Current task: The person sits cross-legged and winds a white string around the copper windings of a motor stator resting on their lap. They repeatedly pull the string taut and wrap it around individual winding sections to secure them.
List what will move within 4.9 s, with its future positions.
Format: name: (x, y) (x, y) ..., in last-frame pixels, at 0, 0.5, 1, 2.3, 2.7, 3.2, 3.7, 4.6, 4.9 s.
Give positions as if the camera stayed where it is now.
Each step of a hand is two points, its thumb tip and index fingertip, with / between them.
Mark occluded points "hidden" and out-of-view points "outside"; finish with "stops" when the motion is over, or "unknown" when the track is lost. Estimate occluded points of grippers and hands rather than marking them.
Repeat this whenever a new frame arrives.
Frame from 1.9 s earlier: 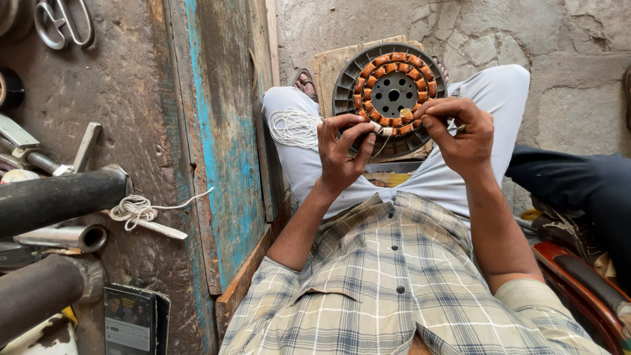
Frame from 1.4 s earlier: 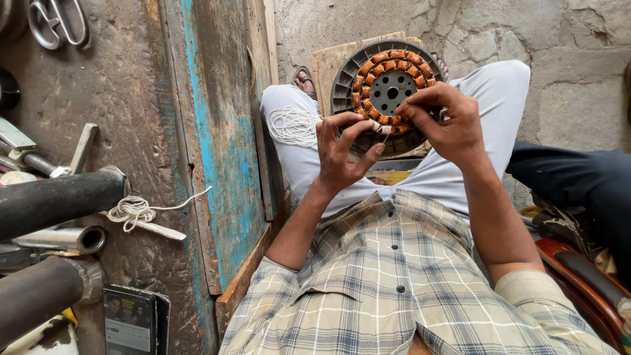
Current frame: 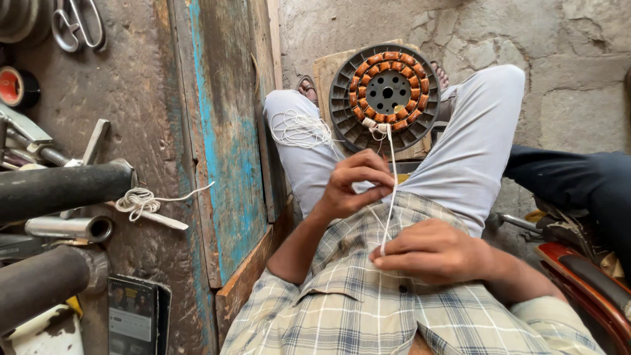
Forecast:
long white string: (393, 192) (371, 176) (386, 151) (383, 146) (380, 147) (390, 161) (399, 157) (399, 160) (444, 114)
left hand: (393, 199)/(396, 189) (385, 234)/(395, 230) (382, 166)/(397, 169) (386, 174)/(392, 170) (383, 170)/(390, 169) (392, 198)/(401, 195) (388, 232)/(395, 232) (394, 238)/(406, 231) (392, 228)/(405, 220)
right hand: (394, 272)/(375, 260) (429, 228)/(414, 193) (474, 110)/(503, 83) (429, 150)/(426, 134) (471, 92)/(491, 56) (554, 65)/(566, 55) (523, 96)/(509, 101) (437, 149)/(442, 132) (571, 48)/(591, 40)

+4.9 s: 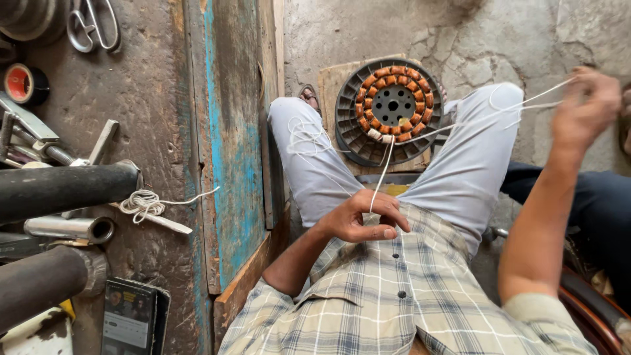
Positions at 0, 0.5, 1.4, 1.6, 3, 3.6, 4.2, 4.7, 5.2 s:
long white string: (444, 128) (463, 122) (430, 145) (477, 116) (416, 153) (428, 145) (379, 170) (388, 145) (388, 150)
left hand: (393, 237)/(406, 230) (395, 236)/(407, 230) (397, 247)/(411, 239) (398, 246)/(414, 236) (398, 245)/(413, 236) (397, 244)/(411, 235) (372, 201)/(384, 233) (409, 102)/(389, 100) (366, 134)/(361, 121)
right hand: (564, 71)/(583, 64) (604, 67)/(599, 69) (466, 149)/(463, 153) (608, 55)/(618, 42) (436, 161)/(442, 157) (501, 143)/(490, 143) (392, 176)/(383, 164) (389, 163)/(394, 160) (389, 167)/(397, 164)

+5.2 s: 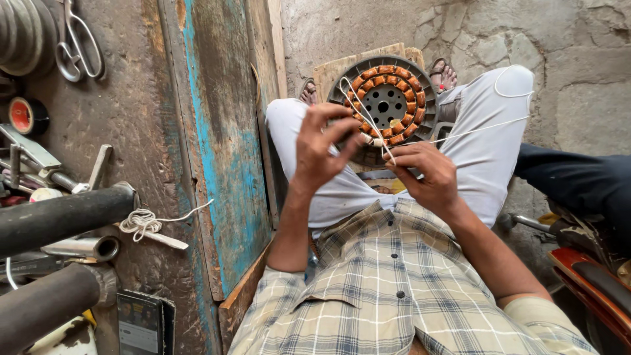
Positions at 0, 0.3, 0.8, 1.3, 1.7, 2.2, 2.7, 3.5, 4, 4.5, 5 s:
long white string: (385, 148) (391, 112) (396, 108) (396, 103) (394, 102) (399, 102) (498, 120) (391, 176) (384, 179) stops
left hand: (362, 132)/(355, 119) (384, 155)/(372, 132) (386, 150)/(373, 137) (377, 147)/(375, 136) (378, 148)/(388, 143) (392, 149)/(390, 139) (389, 147)/(387, 139) (387, 146)/(385, 138) (388, 148)/(376, 134) (385, 149)/(378, 134) (385, 149)/(386, 142)
right hand: (386, 165)/(394, 162) (388, 132)/(398, 132) (389, 129)/(400, 127) (390, 125)/(403, 124) (391, 125)/(401, 122) (418, 122)/(434, 87) (585, 109)/(596, 100) (434, 217)/(418, 232) (397, 224)/(400, 235) (388, 222)/(392, 232) (379, 223)/(384, 228)

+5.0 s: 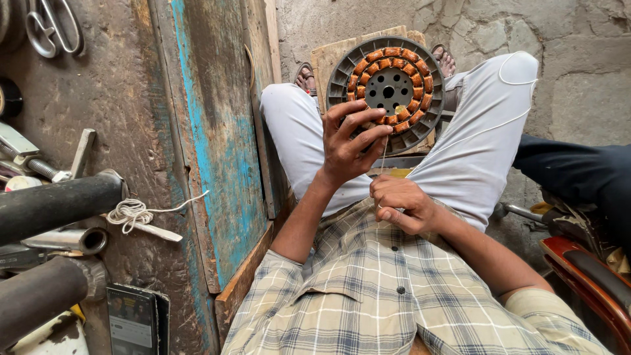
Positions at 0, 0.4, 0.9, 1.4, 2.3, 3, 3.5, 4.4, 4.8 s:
long white string: (384, 166) (376, 168) (403, 182) (418, 162) (393, 136) (372, 164) (375, 107) (381, 125) (382, 130)
left hand: (387, 137)/(388, 129) (383, 138)/(385, 130) (401, 182)/(411, 175) (380, 174)/(379, 172) (355, 152)/(339, 119) (379, 173)/(381, 152) (353, 142)/(314, 99) (324, 128)/(333, 134) (374, 171)/(370, 129)
right hand: (380, 213)/(385, 218) (380, 214)/(386, 223) (403, 211)/(401, 199) (502, 140)/(500, 136) (399, 161)/(399, 153) (388, 167)/(387, 156) (409, 141)/(412, 133) (432, 130)/(438, 120) (384, 162)/(387, 153)

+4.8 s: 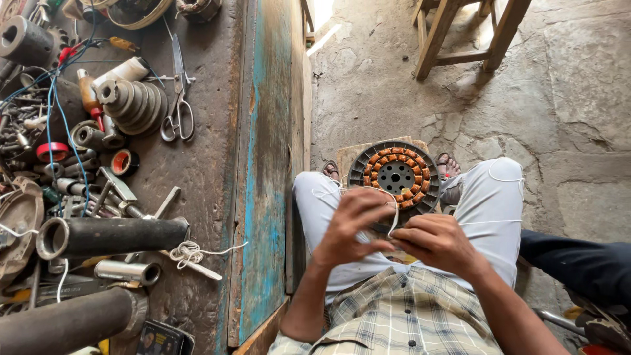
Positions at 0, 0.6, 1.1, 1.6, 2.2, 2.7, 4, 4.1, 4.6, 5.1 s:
long white string: (395, 212) (394, 202) (369, 197) (384, 211) (384, 211) (394, 232) (408, 239) (391, 233) (396, 231) (404, 234)
left hand: (390, 246)/(385, 209) (369, 212)/(355, 188) (279, 180)/(282, 178) (343, 199)/(349, 209) (343, 202)/(349, 206) (390, 235)/(389, 230) (401, 251)/(400, 237) (365, 214)/(366, 217) (377, 230)/(379, 229) (406, 252)/(407, 220)
right hand: (399, 241)/(401, 233) (417, 225)/(418, 218) (441, 211)/(441, 203) (425, 223)/(426, 215) (421, 227)/(421, 220) (409, 238)/(412, 230) (417, 242)/(418, 232) (441, 229)/(442, 221) (424, 241)/(424, 231) (414, 246)/(415, 236)

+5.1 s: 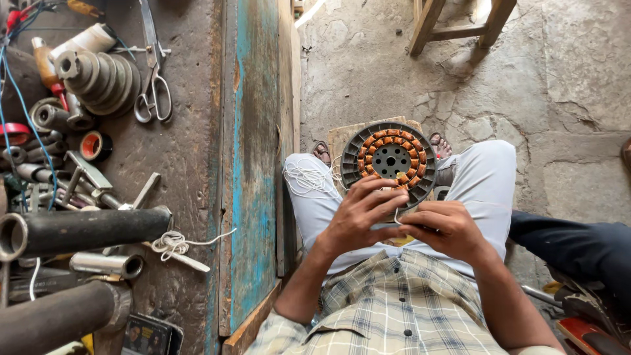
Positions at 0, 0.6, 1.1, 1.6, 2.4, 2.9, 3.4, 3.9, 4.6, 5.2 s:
long white string: (396, 217) (374, 189) (371, 264) (379, 263) (384, 265) (384, 266) (397, 202) (390, 206) (398, 209) (402, 208)
left hand: (398, 235)/(400, 203) (266, 191)/(280, 187) (357, 234)/(366, 224) (393, 222)/(394, 212) (396, 223)/(395, 213) (394, 221)/(396, 210) (381, 208)/(381, 203) (378, 197)/(377, 192) (391, 206)/(388, 198) (396, 206)/(392, 198)
right hand: (406, 229)/(408, 219) (462, 194)/(461, 182) (490, 182)/(487, 177) (401, 234)/(398, 225) (406, 219)/(405, 208) (404, 217)/(406, 209) (419, 204)/(423, 196) (405, 219)/(405, 209) (419, 210)/(423, 206) (424, 207)/(428, 205)

